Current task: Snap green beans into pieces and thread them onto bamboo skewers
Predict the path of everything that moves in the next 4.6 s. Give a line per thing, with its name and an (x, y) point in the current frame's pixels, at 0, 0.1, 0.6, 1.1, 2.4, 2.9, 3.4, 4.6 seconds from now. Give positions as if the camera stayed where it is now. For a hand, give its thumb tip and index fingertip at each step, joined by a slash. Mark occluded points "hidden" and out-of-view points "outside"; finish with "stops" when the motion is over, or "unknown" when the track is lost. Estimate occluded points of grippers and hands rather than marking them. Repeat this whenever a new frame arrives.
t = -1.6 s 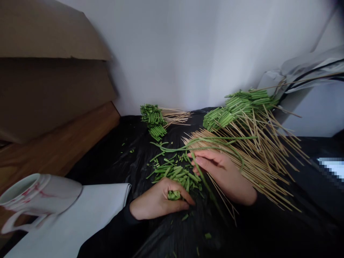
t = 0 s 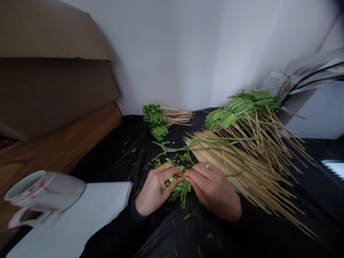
handful of snapped bean pieces: (170, 181) (167, 178) (161, 169) (155, 172) (172, 183) (157, 167) (173, 184) (164, 176)
long green bean: (184, 173) (183, 175) (185, 170) (187, 170) (190, 166) (183, 169) (184, 173) (183, 169)
left hand: (182, 179)/(185, 178) (184, 177)/(183, 176) (177, 164)/(175, 164) (163, 157)/(164, 157) (192, 191)/(188, 192) (176, 165)/(173, 167) (181, 179)/(187, 171) (179, 169)/(178, 170)
right hand: (190, 178)/(187, 181) (190, 175)/(185, 177) (189, 173)/(185, 172) (189, 173)/(186, 172) (195, 165)/(187, 158) (189, 174)/(187, 172) (190, 177)/(188, 177) (191, 173)/(184, 171)

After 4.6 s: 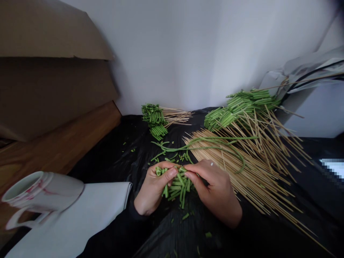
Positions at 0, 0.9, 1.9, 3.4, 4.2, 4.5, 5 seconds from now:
handful of snapped bean pieces: (162, 176) (161, 174) (168, 179) (167, 183) (154, 170) (145, 166) (161, 169)
long green bean: (182, 169) (181, 171) (189, 164) (183, 175) (184, 173) (190, 165) (188, 165)
left hand: (178, 168)/(177, 170) (179, 171)/(177, 172) (186, 181)/(187, 176) (181, 180)/(184, 178) (167, 161)/(168, 162) (147, 150)/(147, 153) (173, 168)/(173, 158)
right hand: (189, 173)/(182, 171) (187, 174)/(183, 174) (192, 164)/(186, 159) (187, 177)/(187, 183) (189, 174)/(183, 175) (194, 166)/(189, 167) (193, 167)/(187, 167)

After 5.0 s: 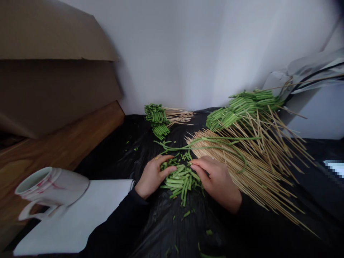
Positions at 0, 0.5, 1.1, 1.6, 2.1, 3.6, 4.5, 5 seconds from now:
handful of snapped bean pieces: (163, 168) (160, 172) (155, 178) (155, 178) (155, 178) hidden hidden hidden
long green bean: (190, 164) (185, 173) hidden hidden hidden hidden hidden hidden
thin green bean end: (162, 153) (162, 153) (162, 153) (162, 153) (162, 153) (154, 147) (145, 145) hidden
left hand: (175, 166)/(175, 157) (182, 175)/(186, 171) (203, 211)/(195, 209) (150, 159)/(152, 160) (154, 164)/(154, 166) (150, 152)/(152, 149) (138, 152)/(140, 151) (153, 143)/(158, 140)
right hand: (195, 166)/(189, 165) (187, 174)/(183, 179) (198, 157)/(195, 160) (190, 177)/(197, 184) (188, 179)/(192, 185) (192, 172)/(189, 158) (190, 178)/(183, 170) (190, 177)/(184, 172)

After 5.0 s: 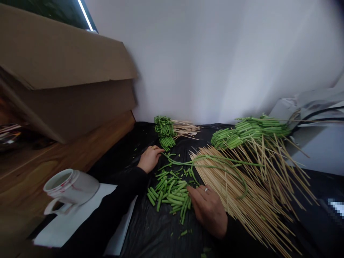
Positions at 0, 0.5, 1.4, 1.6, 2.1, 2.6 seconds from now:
long curved green bean: (211, 158) (209, 158) (211, 166) (209, 169) (213, 171) (213, 171)
left hand: (159, 155)/(164, 152) (168, 158)/(167, 159) (183, 213)/(183, 213) (174, 239)/(176, 235) outside outside
right hand: (192, 196)/(186, 189) (191, 195)/(185, 191) (192, 189)/(189, 195) (193, 199)/(196, 213) outside unknown

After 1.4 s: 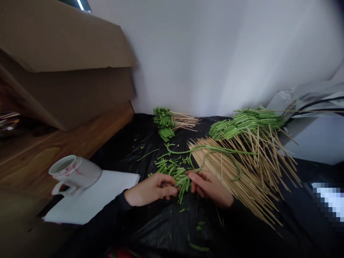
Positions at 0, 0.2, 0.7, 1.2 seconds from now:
left hand: (180, 192)/(181, 194) (172, 212)/(174, 211) outside outside
right hand: (189, 173)/(186, 179) (190, 181)/(192, 193) outside unknown

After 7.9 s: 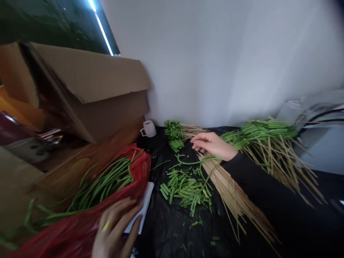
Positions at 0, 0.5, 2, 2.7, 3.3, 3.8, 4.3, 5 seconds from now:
long curved green bean: (215, 167) (217, 160) (205, 155) (207, 155) (213, 156) (211, 157) (208, 162) (210, 162)
left hand: (148, 205)/(149, 196) (191, 184)/(184, 188) (192, 175)/(193, 178) (186, 167)/(188, 167) (193, 178)/(198, 174) (189, 171)/(193, 170) (193, 172)/(195, 178) (193, 173)/(191, 176)
right hand: (193, 143)/(190, 144) (206, 167)/(203, 171) (200, 168)/(199, 170) (194, 173)/(196, 176) (204, 168)/(205, 169) (198, 172)/(199, 175) (204, 166)/(204, 167) (203, 167)/(205, 171)

